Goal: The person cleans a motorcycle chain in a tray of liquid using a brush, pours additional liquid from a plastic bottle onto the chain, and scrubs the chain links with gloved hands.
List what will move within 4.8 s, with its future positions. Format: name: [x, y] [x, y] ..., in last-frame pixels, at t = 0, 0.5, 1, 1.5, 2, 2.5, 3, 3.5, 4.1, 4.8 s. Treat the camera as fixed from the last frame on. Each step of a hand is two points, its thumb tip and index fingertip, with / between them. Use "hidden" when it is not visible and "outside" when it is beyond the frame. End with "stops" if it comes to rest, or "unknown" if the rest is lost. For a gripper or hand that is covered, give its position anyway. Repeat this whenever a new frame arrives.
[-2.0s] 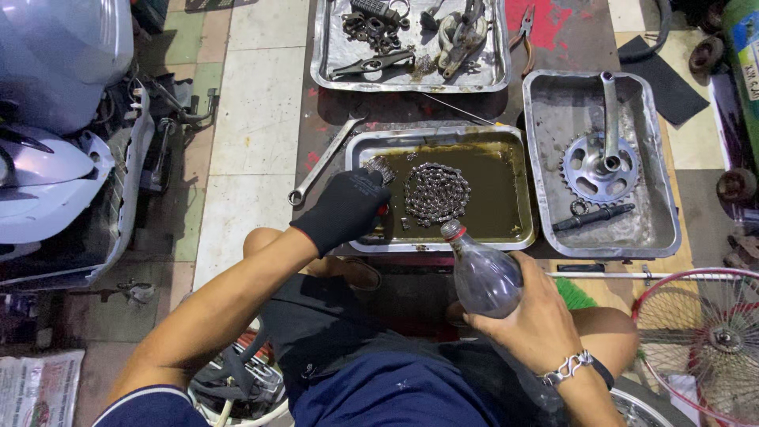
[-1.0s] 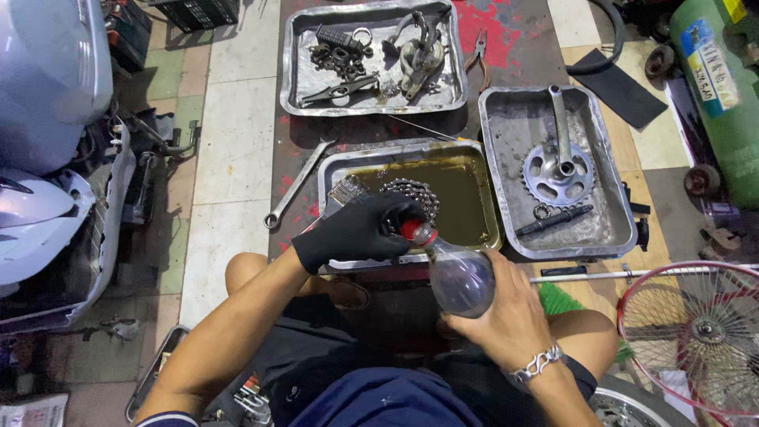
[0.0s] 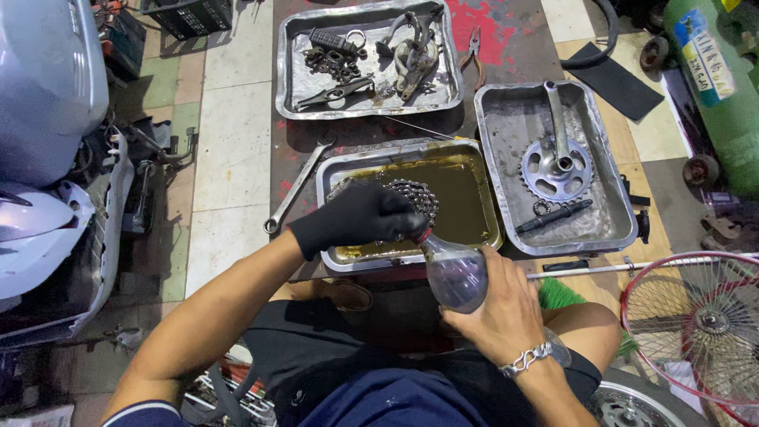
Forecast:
clear plastic bottle: [474, 291] [514, 281] [617, 128] [530, 109] [515, 115] [518, 120] [547, 166] [527, 206] [568, 244] hidden
red bottle cap: [422, 234] [454, 204] [562, 56] [498, 46] [522, 82] [542, 114] [560, 141] [545, 219] [586, 248] hidden
dirty cloth rag: hidden outside outside outside [469, 7] [468, 51] [487, 27] stops
paint brush: [339, 190] [339, 190] [339, 190] [339, 190] [339, 190] [339, 190] hidden hidden hidden [465, 187]
left hand: [412, 225]/[419, 213] [455, 213]/[462, 200] [453, 18]/outside [438, 25]/[428, 33] [489, 36]/[469, 31] [461, 66]/[449, 68] [458, 36]/outside [541, 56]/[528, 31] [530, 63]/[517, 49] [437, 223]/[418, 210]
right hand: [447, 313]/[484, 245] [482, 301]/[515, 223] [575, 139]/[632, 71] [507, 98]/[540, 65] [491, 89]/[503, 71] [498, 104]/[508, 78] [537, 168]/[571, 141] [512, 217]/[553, 198] [576, 274]/[598, 279] [598, 268]/[607, 248]

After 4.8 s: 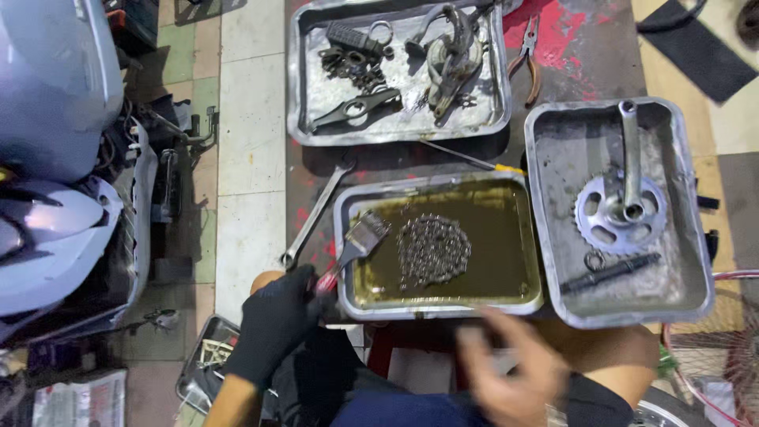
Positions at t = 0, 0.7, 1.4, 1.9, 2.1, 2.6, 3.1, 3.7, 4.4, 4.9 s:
paint brush: [353, 247] [338, 419] outside outside outside outside outside outside outside outside
metal roller chain: [433, 249] [433, 249] [350, 285] [350, 273] [348, 275] [349, 279] [353, 278] [352, 274] [353, 272] [364, 266]
left hand: [329, 291]/[315, 271] [329, 373]/[316, 344] [302, 333]/[305, 309] [303, 332]/[307, 312] [304, 335]/[294, 311] [311, 327]/[292, 303] [311, 322]/[290, 299] [301, 320]/[293, 298] [296, 314]/[295, 300] [314, 303]/[318, 290]
right hand: [473, 340]/[487, 314] [382, 343]/[391, 323] [400, 359]/[408, 342] [394, 354]/[405, 335] [386, 351]/[398, 334] [318, 324]/[327, 309] [305, 323]/[304, 303] [331, 348]/[335, 331] [323, 357]/[328, 336] [349, 349]/[356, 328]

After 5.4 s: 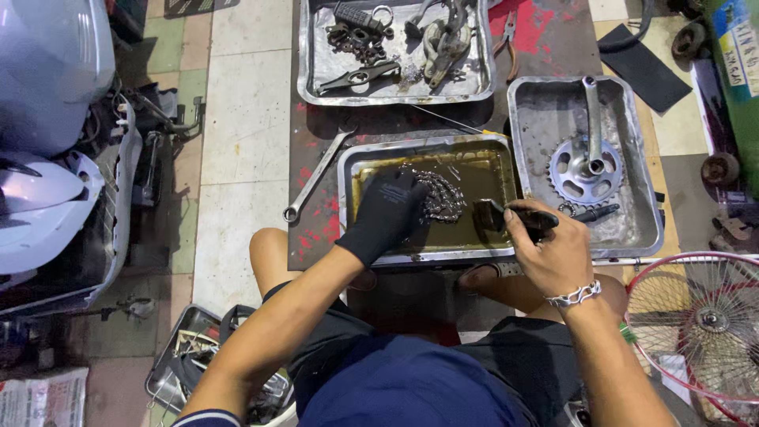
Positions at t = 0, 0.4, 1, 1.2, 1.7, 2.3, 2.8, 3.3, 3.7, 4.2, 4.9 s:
metal roller chain: [439, 196] [446, 199] [443, 199] [437, 198] [429, 199] [440, 200] [441, 194] [424, 191] [432, 197] [427, 198] [442, 207]
left hand: [418, 209]/[425, 189] [424, 218]/[435, 185] [417, 204]/[429, 181] [410, 194]/[419, 187] [403, 212]/[411, 194] [412, 214]/[426, 190] [423, 218]/[443, 197] [414, 237]/[426, 218] [406, 230]/[417, 211] [395, 231]/[404, 214] [408, 216]/[415, 191]
right hand: [509, 213]/[513, 203] [518, 215]/[521, 206] [513, 215]/[519, 207] [511, 216]/[517, 208] [508, 219]/[514, 212] [508, 223]/[513, 214] [514, 222]/[518, 215] stops

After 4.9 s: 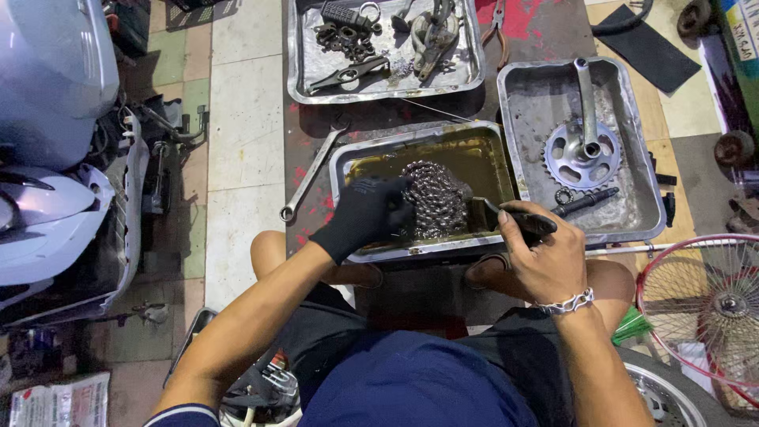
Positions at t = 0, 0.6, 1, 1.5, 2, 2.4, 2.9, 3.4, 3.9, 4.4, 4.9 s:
paint brush: [499, 217] [512, 214] [514, 216] [517, 216] [520, 218] [526, 219] [501, 223] [499, 226] [514, 227] [485, 226] [494, 230]
metal roller chain: [435, 199] [451, 194] [446, 197] [437, 188] [429, 197] [433, 191] [427, 207] [432, 206] [436, 189] [429, 196] [433, 186]
left hand: [402, 211]/[408, 185] [428, 200]/[449, 168] [424, 198]/[441, 160] [412, 199]/[430, 147] [414, 167]/[443, 147] [404, 214]/[411, 207] [403, 213]/[393, 204] [407, 209]/[397, 200] [415, 189]/[404, 171] [412, 229]/[408, 209] [419, 228]/[415, 210]
right hand: [502, 215]/[509, 206] [514, 214]/[520, 205] [517, 213]/[524, 205] [521, 214]/[526, 206] [524, 216]/[528, 207] [526, 218]/[532, 211] [503, 221]/[509, 213] [502, 224]/[508, 215] [510, 224]/[518, 215] [486, 223]/[493, 214] [494, 228]/[498, 220]

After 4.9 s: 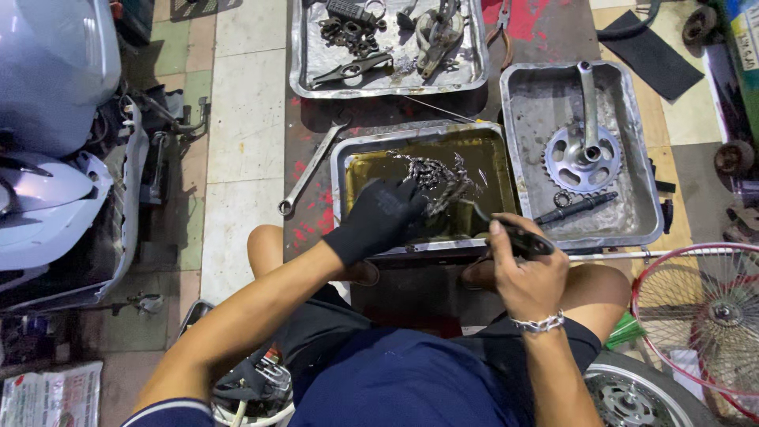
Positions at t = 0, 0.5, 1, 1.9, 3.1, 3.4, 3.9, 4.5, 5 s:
paint brush: [495, 227] [500, 224] [497, 223] [500, 209] [450, 217] [468, 186] [453, 175] [475, 221] [488, 219]
metal roller chain: [435, 181] [433, 188] [438, 185] [432, 206] [425, 180] [422, 185] [414, 185] [432, 182] [432, 181]
left hand: [419, 223]/[416, 204] [427, 231]/[419, 217] [426, 211]/[435, 199] [449, 176]/[453, 172] [393, 204]/[396, 190] [386, 218]/[385, 203] [382, 215]/[378, 203] [412, 182]/[402, 177] [407, 181]/[392, 172]
right hand: [495, 224]/[499, 217] [504, 220]/[508, 213] [499, 220]/[505, 213] [501, 206]/[508, 198] [455, 225]/[459, 211] [467, 189]/[473, 177] [457, 178]/[461, 166] [475, 224]/[481, 213] [492, 221]/[497, 212]

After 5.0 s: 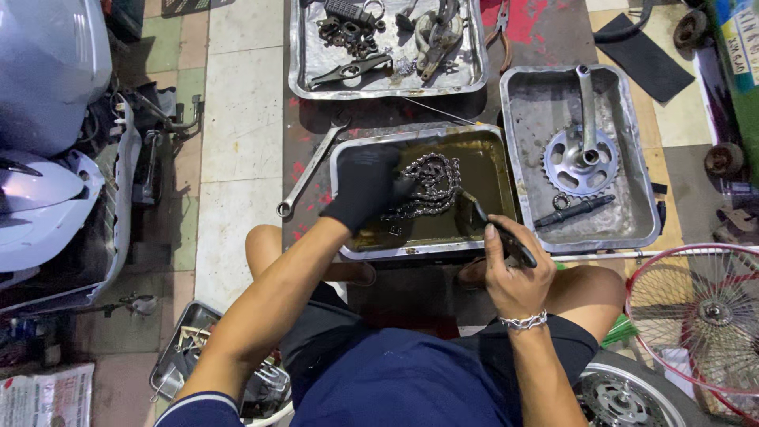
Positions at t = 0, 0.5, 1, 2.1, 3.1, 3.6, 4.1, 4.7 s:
paint brush: [487, 224] [521, 229] [522, 231] [521, 224] [532, 204] [590, 72] [568, 90] [528, 194]
metal roller chain: [431, 186] [436, 183] [436, 161] [439, 183] [458, 94] outside [456, 97] [403, 187]
left hand: [405, 186]/[390, 176] [427, 159]/[413, 152] [414, 147]/[396, 143] [428, 141]/[431, 137] outside outside outside [338, 155]/[340, 146]
right hand: [491, 226]/[496, 218] [525, 230]/[529, 222] [525, 231]/[529, 223] [523, 225]/[530, 217] [531, 200]/[540, 190] [561, 65]/[572, 49] [543, 76]/[550, 59] [517, 179]/[522, 162]

